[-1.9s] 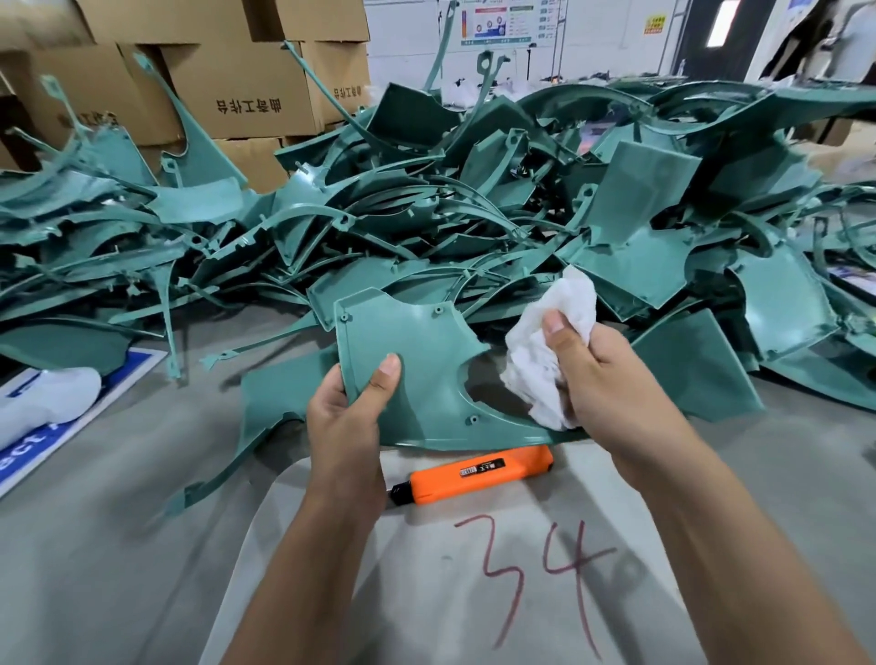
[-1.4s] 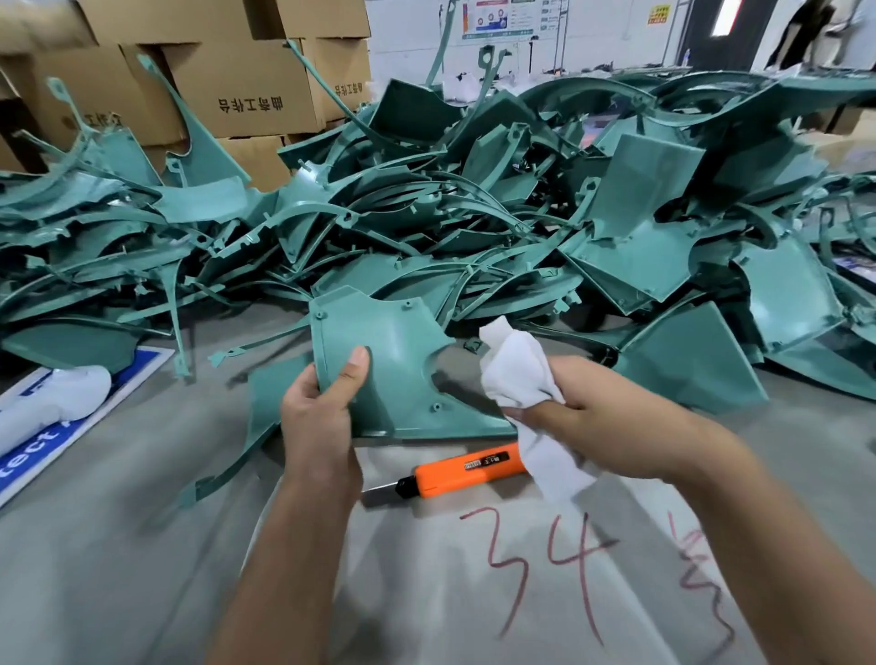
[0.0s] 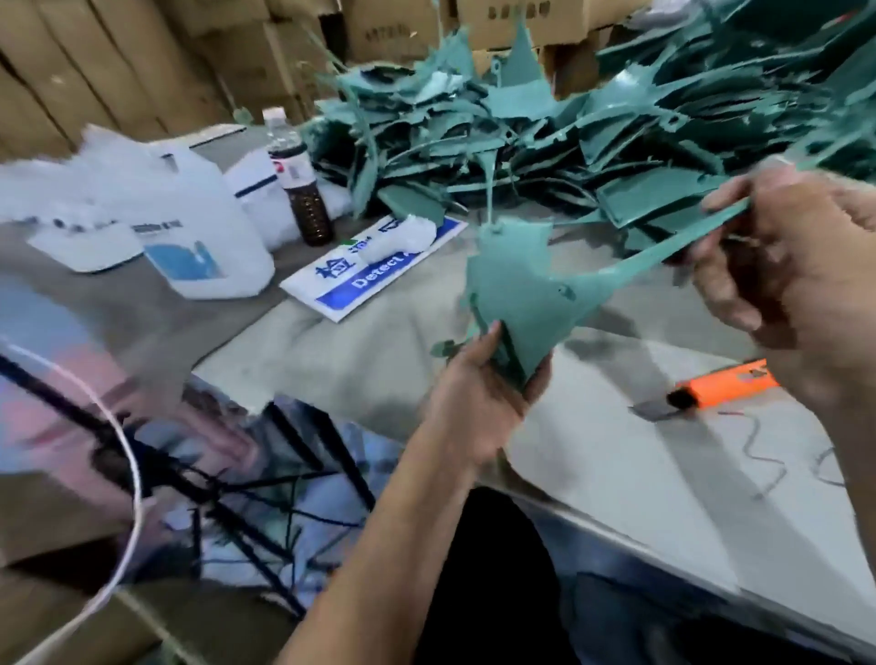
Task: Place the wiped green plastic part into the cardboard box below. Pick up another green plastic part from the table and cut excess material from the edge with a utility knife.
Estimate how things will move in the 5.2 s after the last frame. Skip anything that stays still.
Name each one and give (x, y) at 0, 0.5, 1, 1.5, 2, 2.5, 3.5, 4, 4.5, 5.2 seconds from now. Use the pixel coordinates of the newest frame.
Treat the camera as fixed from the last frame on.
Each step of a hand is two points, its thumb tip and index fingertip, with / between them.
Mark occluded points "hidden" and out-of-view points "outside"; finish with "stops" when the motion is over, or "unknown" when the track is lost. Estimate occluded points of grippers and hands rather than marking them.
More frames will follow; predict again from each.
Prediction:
green plastic part: (531, 295) (477, 347) (422, 400) (367, 452) outside outside hidden hidden hidden hidden
green plastic part: (493, 296) (493, 296) (493, 296) (493, 296) (493, 296) (493, 296) (416, 315) (465, 247) (537, 131) (640, 322)
orange utility knife: (719, 388) (719, 388) hidden hidden hidden hidden (678, 353) (800, 301) (857, 322) outside

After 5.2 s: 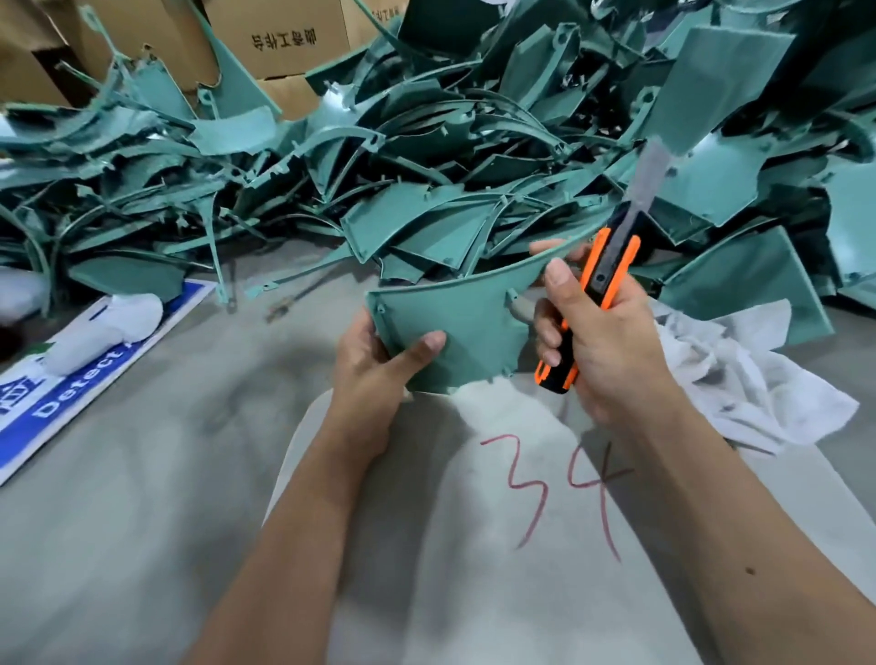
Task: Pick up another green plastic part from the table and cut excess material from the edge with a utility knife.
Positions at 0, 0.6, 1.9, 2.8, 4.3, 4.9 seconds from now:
green plastic part: (458, 326) (406, 294) (435, 285) (421, 283) (399, 285) (407, 291)
orange utility knife: (600, 281) (486, 313) (499, 302) (498, 310) (452, 361) (520, 302)
left hand: (435, 336)/(421, 304) (387, 313)/(409, 317) (415, 331)/(433, 335) (409, 329)/(426, 330) (382, 316)/(399, 301) (389, 325)/(407, 306)
right hand: (550, 259)/(546, 265) (481, 318)/(483, 331) (492, 309)/(490, 318) (491, 313)/(490, 327) (442, 364)/(454, 367) (514, 304)/(522, 322)

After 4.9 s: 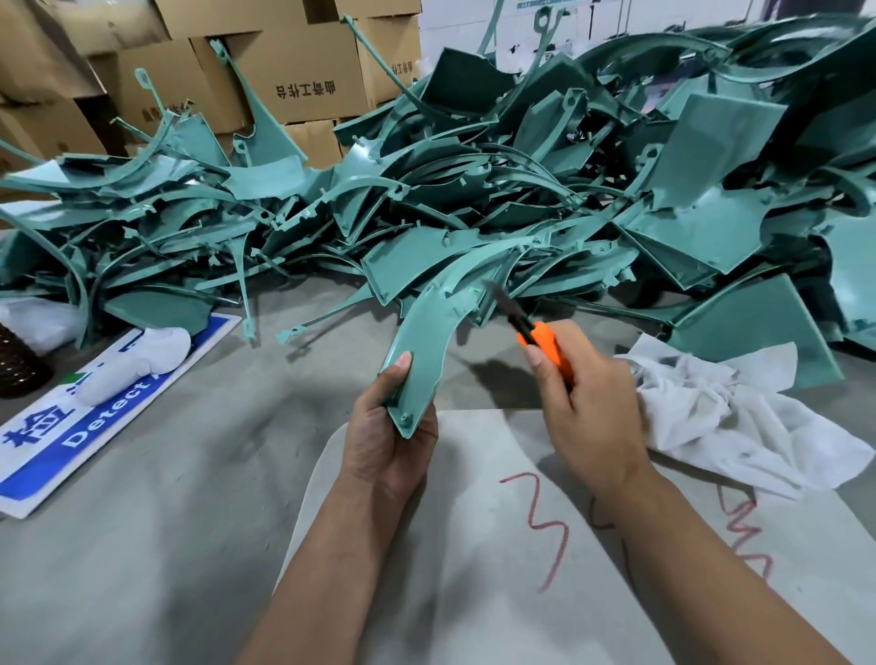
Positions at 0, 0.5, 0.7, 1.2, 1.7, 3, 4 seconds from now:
green plastic part: (428, 329) (413, 323) (390, 314) (386, 325) (372, 320) (374, 324) (458, 351)
orange utility knife: (539, 343) (482, 387) (473, 408) (488, 379) (475, 395) (476, 401) (579, 343)
left hand: (414, 363)/(429, 344) (403, 357)/(412, 349) (385, 348)/(394, 340) (383, 345)/(388, 324) (369, 344)/(371, 325) (372, 342)/(370, 326) (450, 370)/(448, 336)
right hand: (534, 344)/(542, 362) (476, 392)/(479, 394) (460, 412)/(468, 415) (484, 381)/(491, 388) (469, 402)/(478, 402) (468, 404)/(472, 403) (538, 336)/(546, 351)

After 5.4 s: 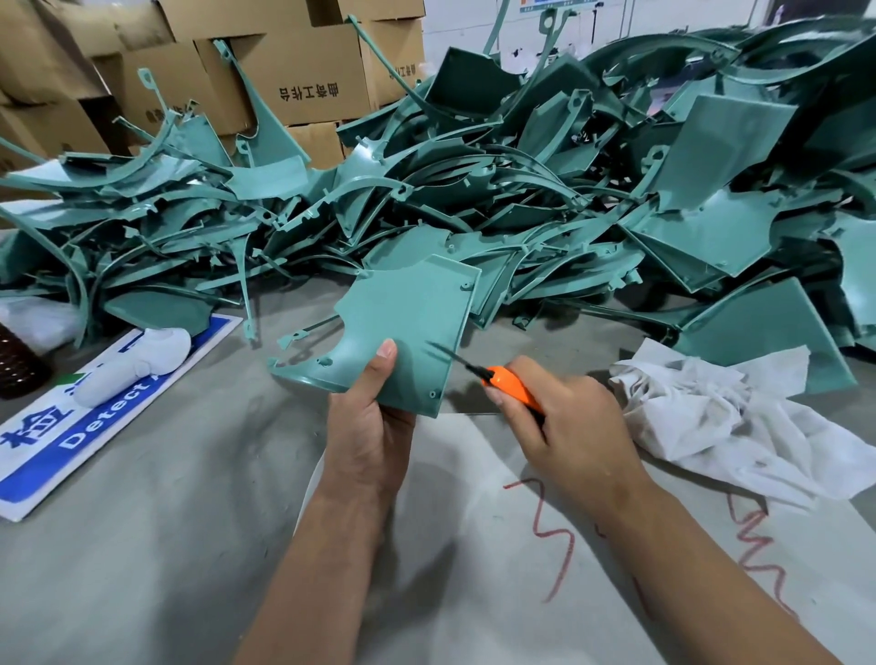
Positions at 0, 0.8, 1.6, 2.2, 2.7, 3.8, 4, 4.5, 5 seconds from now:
green plastic part: (404, 326) (389, 325) (431, 345) (426, 332) (457, 326) (434, 354) (436, 352) (409, 349) (374, 352)
orange utility knife: (505, 383) (495, 398) (565, 342) (517, 366) (574, 369) (544, 349) (545, 348) (510, 381) (496, 421)
left hand: (392, 343)/(380, 317) (375, 348)/(380, 334) (416, 363)/(401, 333) (390, 345)/(415, 327) (444, 375)/(465, 343) (425, 370)/(440, 354) (427, 368)/(440, 350) (402, 358)/(412, 349) (367, 355)/(363, 360)
right hand: (492, 385)/(512, 397) (481, 399)/(499, 412) (558, 341)/(582, 382) (500, 372)/(517, 366) (526, 351)/(536, 359) (542, 351)/(546, 353) (543, 353)/(545, 355) (504, 386)/(499, 380) (479, 421)/(478, 427)

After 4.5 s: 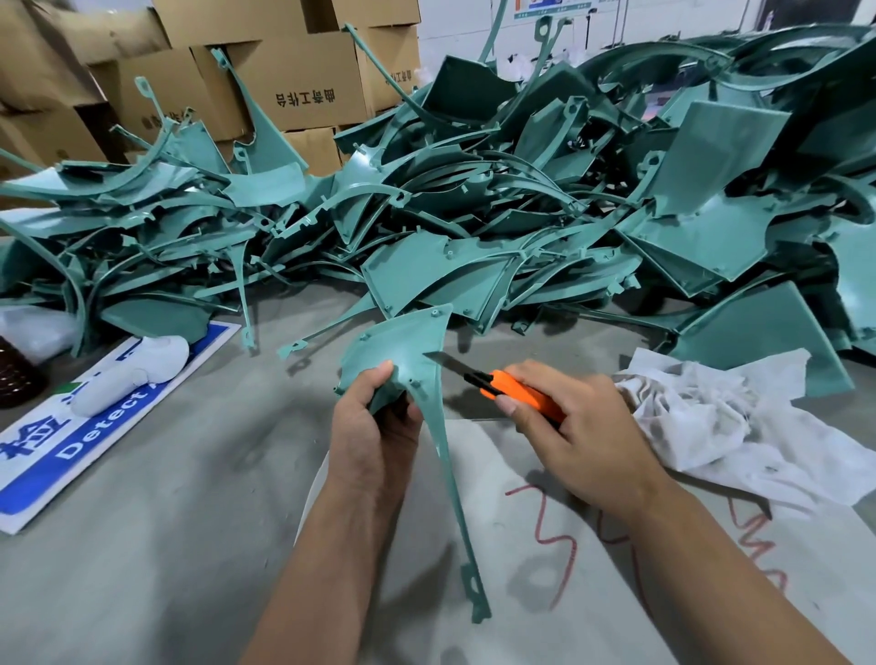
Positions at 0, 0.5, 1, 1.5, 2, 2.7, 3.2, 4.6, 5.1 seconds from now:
green plastic part: (408, 357) (373, 359) (421, 364) (424, 364) (387, 361) (323, 353) (305, 352) (445, 366) (454, 367)
orange utility knife: (509, 388) (497, 428) (551, 346) (519, 367) (486, 412) (486, 449) (492, 461) (662, 362) (627, 313)
left hand: (402, 366)/(411, 356) (366, 363)/(362, 367) (413, 374)/(417, 374) (418, 372)/(427, 364) (382, 367)/(383, 371) (316, 361)/(314, 361) (296, 362)/(299, 360) (401, 395)/(402, 355) (447, 402)/(446, 381)
right hand: (504, 393)/(498, 386) (479, 428)/(479, 435) (544, 366)/(546, 348) (524, 383)/(510, 339) (490, 433)/(465, 386) (489, 458)/(461, 436) (497, 466)/(466, 446) (736, 289)/(638, 320) (608, 315)/(604, 326)

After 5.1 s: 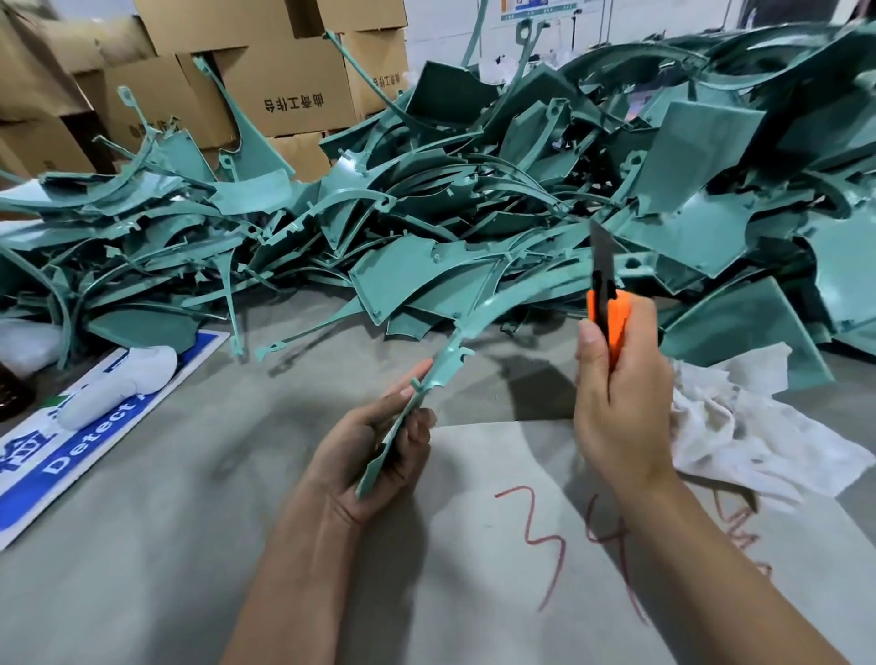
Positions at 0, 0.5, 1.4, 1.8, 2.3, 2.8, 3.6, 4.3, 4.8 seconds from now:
green plastic part: (441, 370) (417, 386) (416, 383) (415, 382) (394, 375) (421, 333) (397, 329) (357, 338) (421, 342)
white cloth: (753, 422) (753, 422) (753, 422) (753, 422) (753, 422) (753, 422) (753, 422) (753, 422) (646, 348)
orange utility knife: (609, 313) (618, 308) (519, 346) (484, 373) (484, 367) (481, 374) (470, 374) (512, 390) (512, 390)
left hand: (433, 406)/(434, 385) (419, 413)/(429, 367) unknown
right hand: (590, 314)/(587, 325) (610, 323)/(604, 320) (523, 369)/(521, 372) (485, 394)/(481, 402) (485, 384)/(474, 390) (486, 379)/(469, 392) (481, 390)/(482, 415) (510, 361)/(535, 355) (647, 335)/(657, 347)

